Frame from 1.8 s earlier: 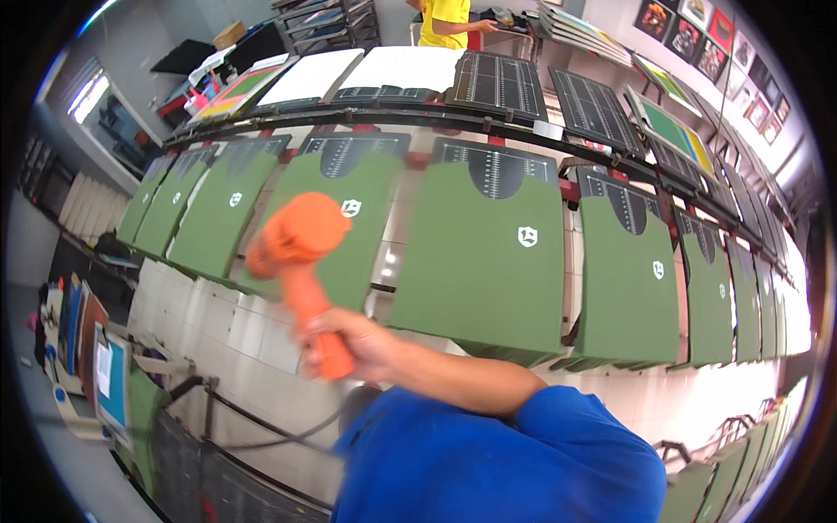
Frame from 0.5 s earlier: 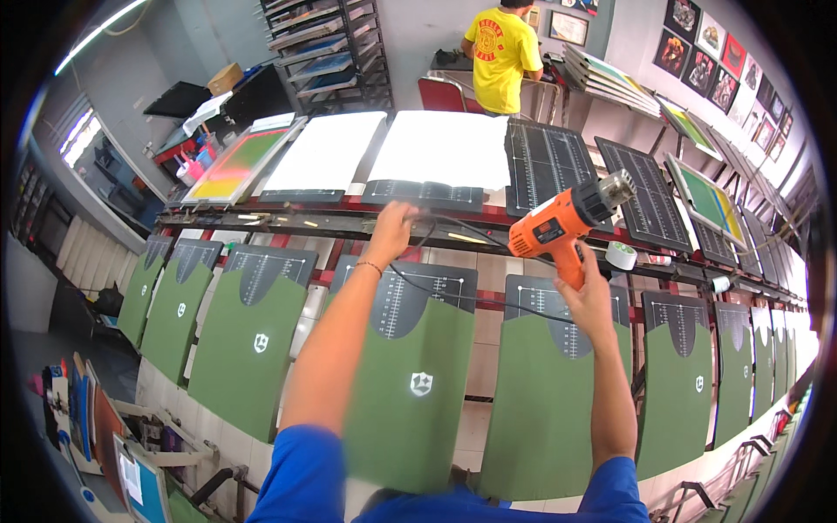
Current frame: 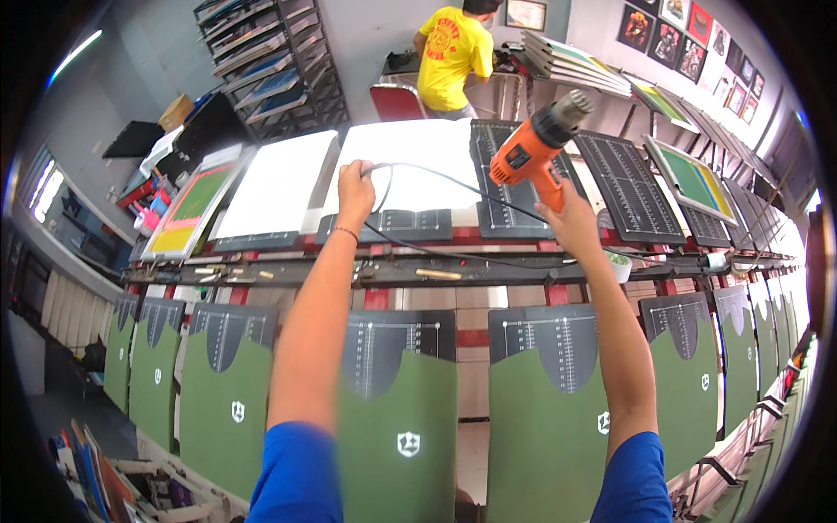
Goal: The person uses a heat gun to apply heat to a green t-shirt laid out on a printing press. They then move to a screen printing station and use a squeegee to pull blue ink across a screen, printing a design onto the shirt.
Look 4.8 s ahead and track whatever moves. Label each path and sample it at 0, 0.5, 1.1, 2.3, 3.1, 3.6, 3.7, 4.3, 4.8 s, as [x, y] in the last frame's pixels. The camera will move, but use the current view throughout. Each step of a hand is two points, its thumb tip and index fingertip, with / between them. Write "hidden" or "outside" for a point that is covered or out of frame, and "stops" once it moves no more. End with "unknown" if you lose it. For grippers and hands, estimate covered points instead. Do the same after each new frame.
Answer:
orange heat gun: [534, 150] [501, 181] [516, 181] hidden hidden hidden hidden hidden hidden
left hand: [370, 167]/[370, 167] [397, 197]/[385, 199] [430, 232]/[424, 204] [266, 505]/[264, 502] outside outside outside outside outside
right hand: [540, 207]/[557, 194] [513, 219]/[522, 204] [524, 215]/[536, 202] [465, 322]/[475, 298] [286, 517]/[279, 506] outside/[274, 522] outside/[270, 518] outside outside

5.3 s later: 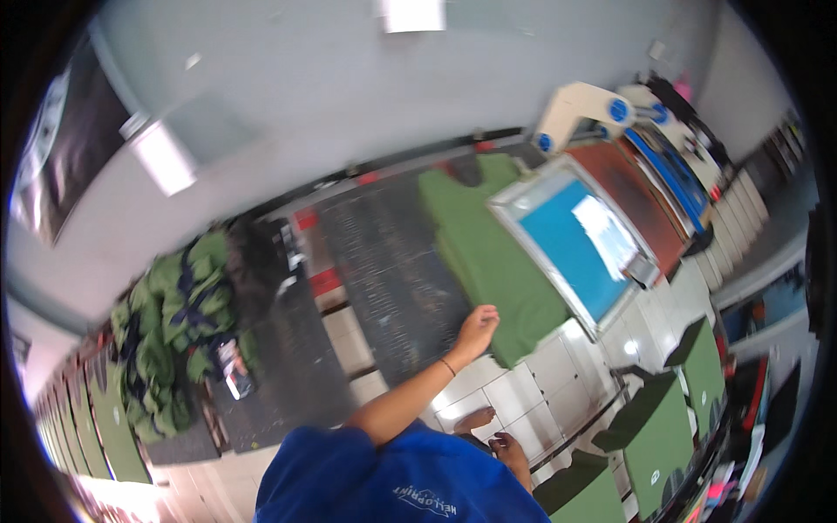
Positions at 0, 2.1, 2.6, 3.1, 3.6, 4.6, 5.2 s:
blue mesh printing screen: [575, 242] [647, 233] [657, 252] [662, 263] [654, 252] [659, 265] [668, 247]
left hand: [495, 318]/[493, 309] [601, 156]/[596, 171] [640, 178]/[633, 190] [650, 194]/[645, 204] [640, 180]/[639, 192] [647, 171]/[645, 181] [597, 203]/[587, 206]
right hand: [491, 442]/[496, 436] [651, 299]/[634, 298] [602, 278]/[587, 268] [608, 291]/[594, 288] [598, 283]/[589, 284] [600, 293]/[596, 298] [608, 250]/[615, 267]

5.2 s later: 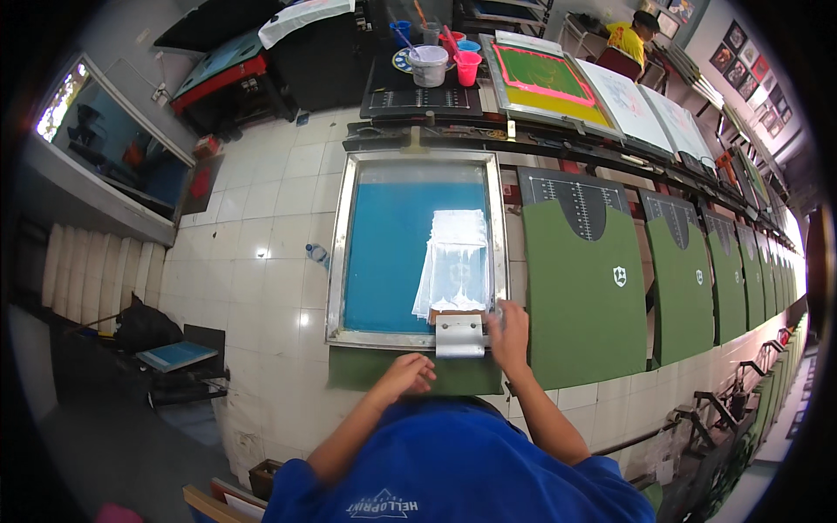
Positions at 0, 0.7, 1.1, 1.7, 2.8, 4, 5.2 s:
blue mesh printing screen: [417, 248] [419, 244] [418, 246] [417, 247] [417, 247] [426, 242] [600, 262]
metal-handled squeegee: [459, 333] [466, 260] [467, 261] [466, 291] [468, 246] [616, 329] [616, 329]
left hand: [424, 359]/[430, 367] [451, 341]/[459, 354] [451, 341]/[460, 355] [449, 299]/[454, 289] [452, 257]/[460, 244] [334, 296]/[334, 304] [511, 312]/[510, 318]
right hand: [492, 320]/[502, 304] [479, 275]/[473, 262] [478, 274]/[473, 261] [480, 298]/[470, 286] [481, 253]/[472, 244] [506, 314]/[498, 320] [654, 321]/[644, 329]

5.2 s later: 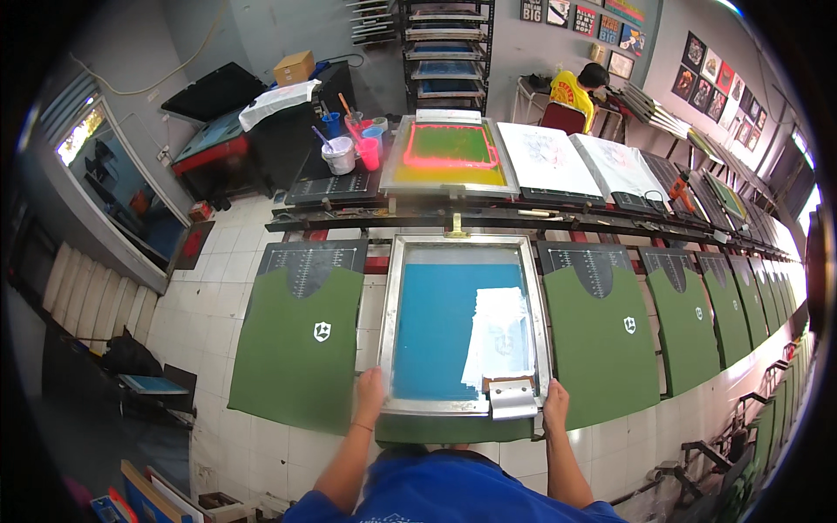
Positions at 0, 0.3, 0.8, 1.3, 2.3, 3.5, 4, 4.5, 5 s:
metal-handled squeegee: [511, 397] [511, 397] [511, 397] [511, 397] [495, 385] [491, 372] [497, 312] [495, 377] [497, 334]
left hand: [374, 368]/[381, 375] [376, 359]/[382, 367] [360, 358]/[373, 360] [359, 363]/[373, 366] [473, 419]/[475, 427] [494, 408]/[489, 421] [487, 320]/[494, 314] [486, 381]/[493, 368] [488, 341]/[496, 331]
right hand: [554, 380]/[542, 389] [550, 369]/[539, 379] [545, 368]/[535, 371] [542, 371]/[538, 373] [519, 383]/[524, 365] [508, 379]/[503, 367] [508, 317]/[501, 312] [508, 379]/[500, 368] [509, 341]/[503, 332]

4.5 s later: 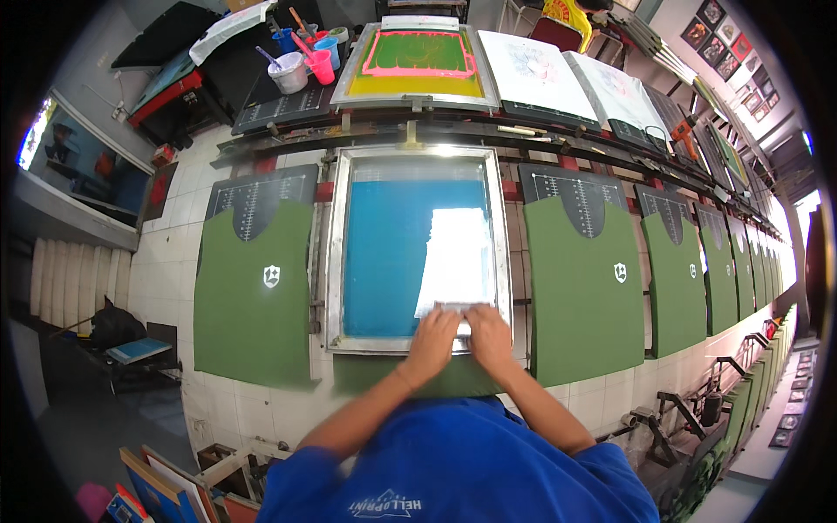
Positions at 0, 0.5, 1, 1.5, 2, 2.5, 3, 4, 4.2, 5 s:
blue mesh printing screen: [417, 248] [417, 248] [418, 249] [411, 245] [446, 247] [589, 255] [590, 246] [579, 248] [581, 248] [588, 249]
metal-handled squeegee: [463, 320] [466, 271] [458, 329] [628, 318] stops
left hand: [451, 329]/[459, 314] [454, 281]/[463, 270] [418, 337]/[412, 320] [321, 299]/[324, 303] [334, 308]/[344, 315] [507, 314]/[504, 313] [515, 303]/[509, 305] [492, 312]/[495, 309] [499, 308]/[499, 309] [587, 342]/[587, 345]
right hand: [477, 326]/[469, 313] [479, 280]/[472, 270] [469, 347]/[470, 325] [495, 302]/[491, 300] [535, 306]/[528, 305] [640, 306]/[632, 309] [639, 293]/[631, 293] [630, 299]/[623, 297] [630, 298]/[623, 296] [637, 298]/[637, 290]

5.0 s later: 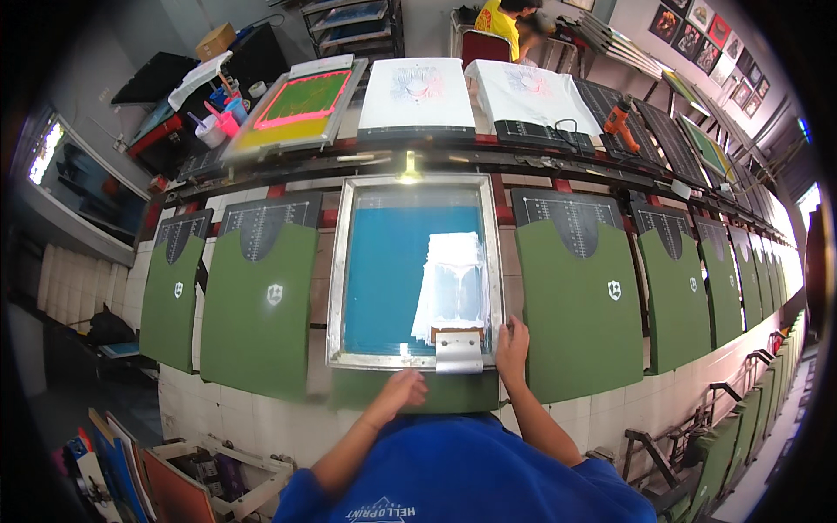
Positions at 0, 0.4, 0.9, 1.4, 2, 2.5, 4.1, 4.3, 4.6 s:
metal-handled squeegee: [458, 349] [459, 345] [459, 249] [458, 341] [459, 300] [459, 272] [459, 354] stops
left hand: [414, 374]/[419, 378] [451, 367]/[456, 375] [453, 364]/[457, 377] [451, 375]/[439, 374] [445, 310]/[454, 299] [448, 282]/[455, 272] [443, 375]/[440, 356] [417, 375]/[413, 361] [416, 374]/[412, 361]
right hand: [502, 329]/[508, 319] [469, 363]/[463, 342] [471, 257]/[466, 250] [472, 352]/[463, 337] [470, 306]/[462, 299] [471, 279]/[462, 272] [669, 353]/[703, 294] [707, 452]/[759, 425] [697, 452]/[742, 419]

